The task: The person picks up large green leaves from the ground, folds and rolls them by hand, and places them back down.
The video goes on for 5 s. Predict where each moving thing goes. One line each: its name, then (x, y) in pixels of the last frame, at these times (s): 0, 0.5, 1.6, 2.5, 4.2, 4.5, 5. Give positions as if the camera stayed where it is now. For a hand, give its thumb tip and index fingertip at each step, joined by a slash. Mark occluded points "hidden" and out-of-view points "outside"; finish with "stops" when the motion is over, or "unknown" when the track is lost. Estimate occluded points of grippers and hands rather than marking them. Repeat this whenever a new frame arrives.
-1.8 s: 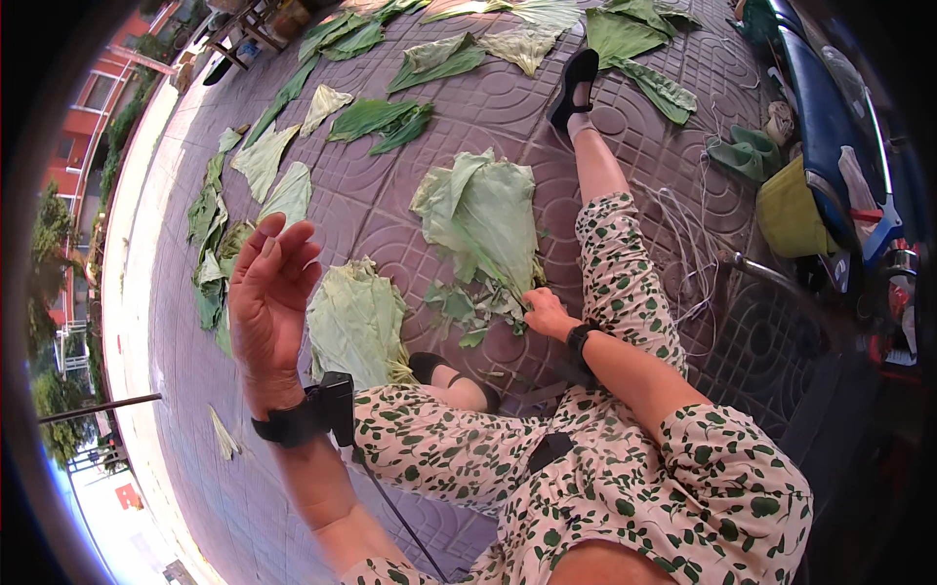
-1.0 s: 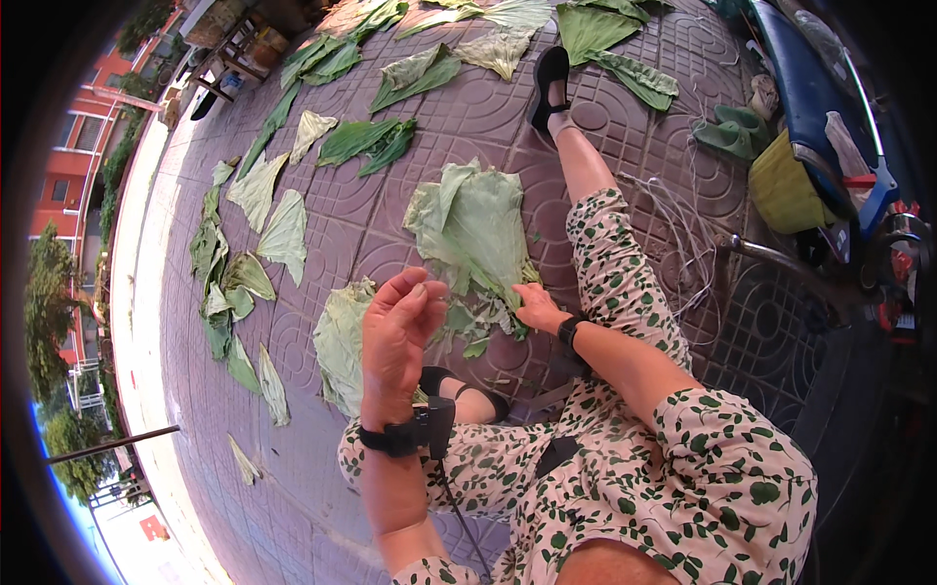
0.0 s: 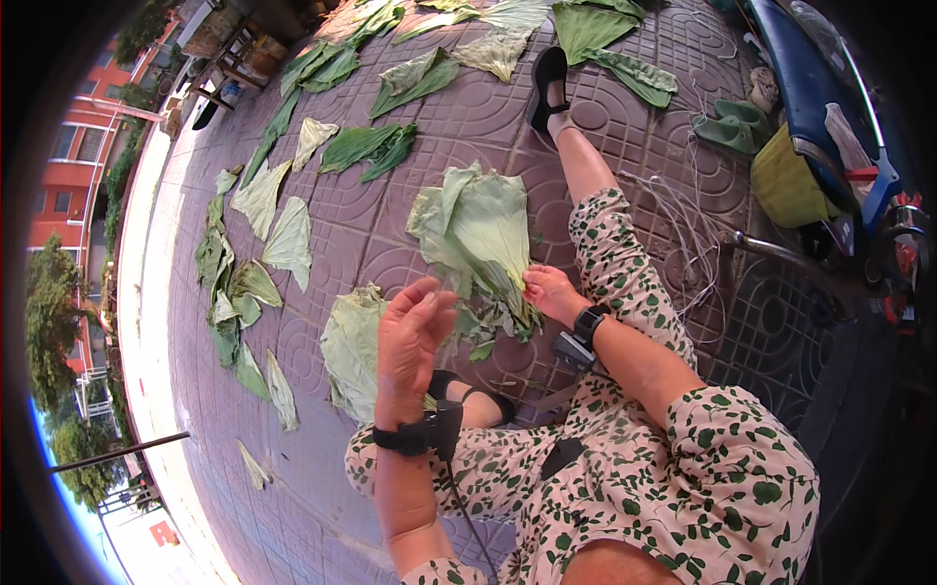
pale green leaf: (495, 230) (474, 271) (473, 304) (493, 338) (486, 338) stops
left hand: (428, 298)/(431, 283) (461, 302)/(468, 298) (437, 329)/(442, 323) (456, 353)/(459, 327) (460, 346)/(462, 325) (471, 342)/(474, 327) (448, 344)/(452, 324)
right hand: (525, 274)/(527, 269) (502, 307)/(484, 290) (531, 260)/(517, 248) (519, 269)/(498, 276) (517, 270)/(514, 271) (524, 266)/(521, 269) (535, 256)/(535, 262)

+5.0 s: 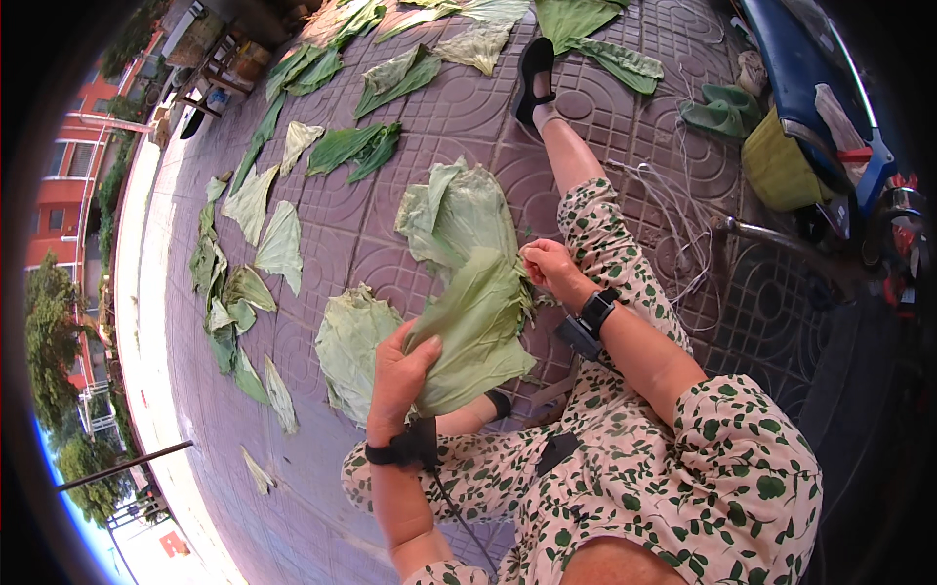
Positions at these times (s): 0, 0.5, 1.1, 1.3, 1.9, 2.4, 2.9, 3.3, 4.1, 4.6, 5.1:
pale green leaf: (471, 333) (446, 326) (456, 326) (455, 325) (438, 313) (441, 312) (444, 313) (433, 315) (426, 320) (385, 328) (274, 327)
left hand: (436, 342)/(440, 322) (418, 330)/(420, 313) (419, 329)/(419, 311) (421, 327)/(421, 310) (400, 320)/(399, 305) (404, 317)/(402, 304) (407, 318)/(402, 304) (397, 318)/(393, 303) (416, 304)/(410, 285) (367, 307)/(361, 290) (252, 327)/(248, 312)
right hand: (524, 249)/(525, 255) (499, 270)/(490, 281) (497, 282)/(498, 287) (495, 281)/(497, 286) (485, 304)/(488, 314) (490, 291)/(493, 301) (505, 280)/(507, 287) (491, 291)/(487, 302) (521, 265)/(521, 269) (585, 215)/(575, 199) (595, 224)/(586, 213)

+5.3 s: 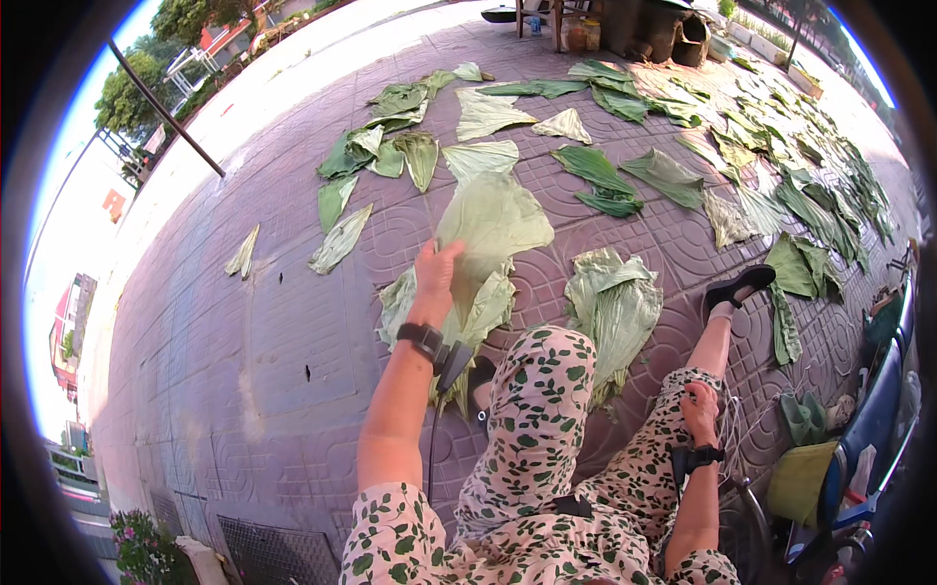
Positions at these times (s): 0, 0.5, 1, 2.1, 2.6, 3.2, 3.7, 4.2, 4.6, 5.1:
pale green leaf: (489, 231) (435, 302) (467, 294) stops
large wrinkled green leaf: (622, 323) (622, 323) (622, 323) (622, 323) (622, 323) (622, 323) (622, 323) (622, 323) (621, 347) (623, 348)
left hand: (461, 242)/(456, 232) (420, 355)/(414, 350) (418, 336)/(417, 333) (632, 324)/(642, 301) (607, 383)/(615, 361) (588, 407)/(612, 385) (591, 394)/(611, 371) (586, 388)/(603, 360) (590, 386)/(601, 357) (580, 376)/(589, 351)
right hand: (686, 400)/(689, 388) (679, 392)/(681, 383) (671, 390)/(670, 382) (670, 392)/(668, 386) (630, 376)/(634, 366) (596, 381)/(613, 360) (602, 380)/(615, 363) (599, 382)/(605, 382) (615, 383)/(620, 386) (634, 375)/(633, 377)

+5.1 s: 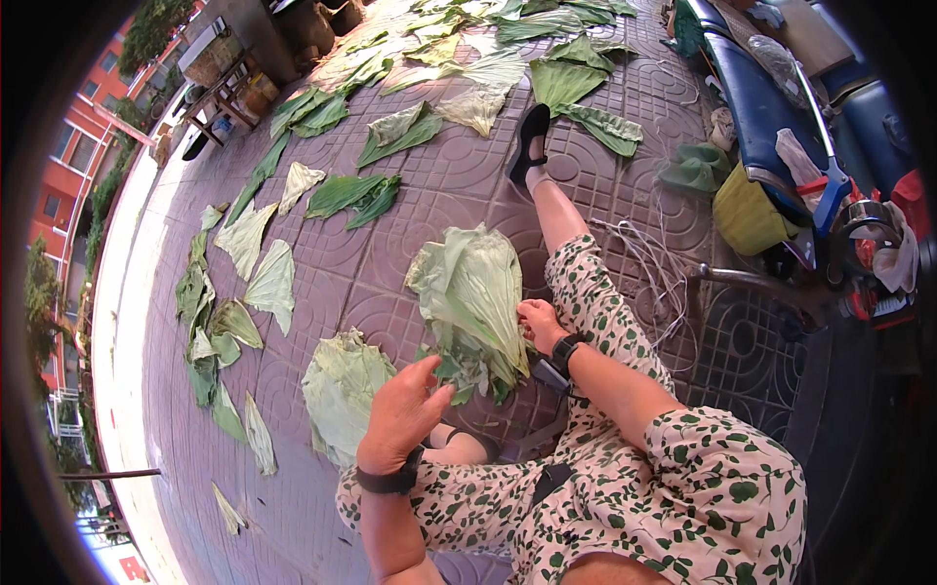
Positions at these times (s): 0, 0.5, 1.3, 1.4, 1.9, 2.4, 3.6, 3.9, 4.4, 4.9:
large wrinkled green leaf: (486, 300) (475, 285) (450, 277) (452, 288) (501, 263) (474, 267) (503, 342) (487, 349) (457, 347) (494, 375)
left hand: (446, 390)/(435, 363) (458, 367)/(443, 343) (435, 335)/(419, 306) (429, 335)/(415, 305) (461, 329)/(448, 317) (417, 317)/(431, 315) (449, 383)/(451, 373) (461, 353)/(462, 335) (386, 324)/(399, 331) (440, 329)/(442, 340)
right hand: (518, 307)/(519, 309) (497, 307)/(487, 303) (497, 321)/(477, 319) (497, 315)/(475, 314) (497, 319)/(478, 310) (498, 315)/(486, 307) (537, 281)/(523, 276) (505, 296)/(498, 297) (503, 297)/(499, 304) (486, 334)/(472, 315)

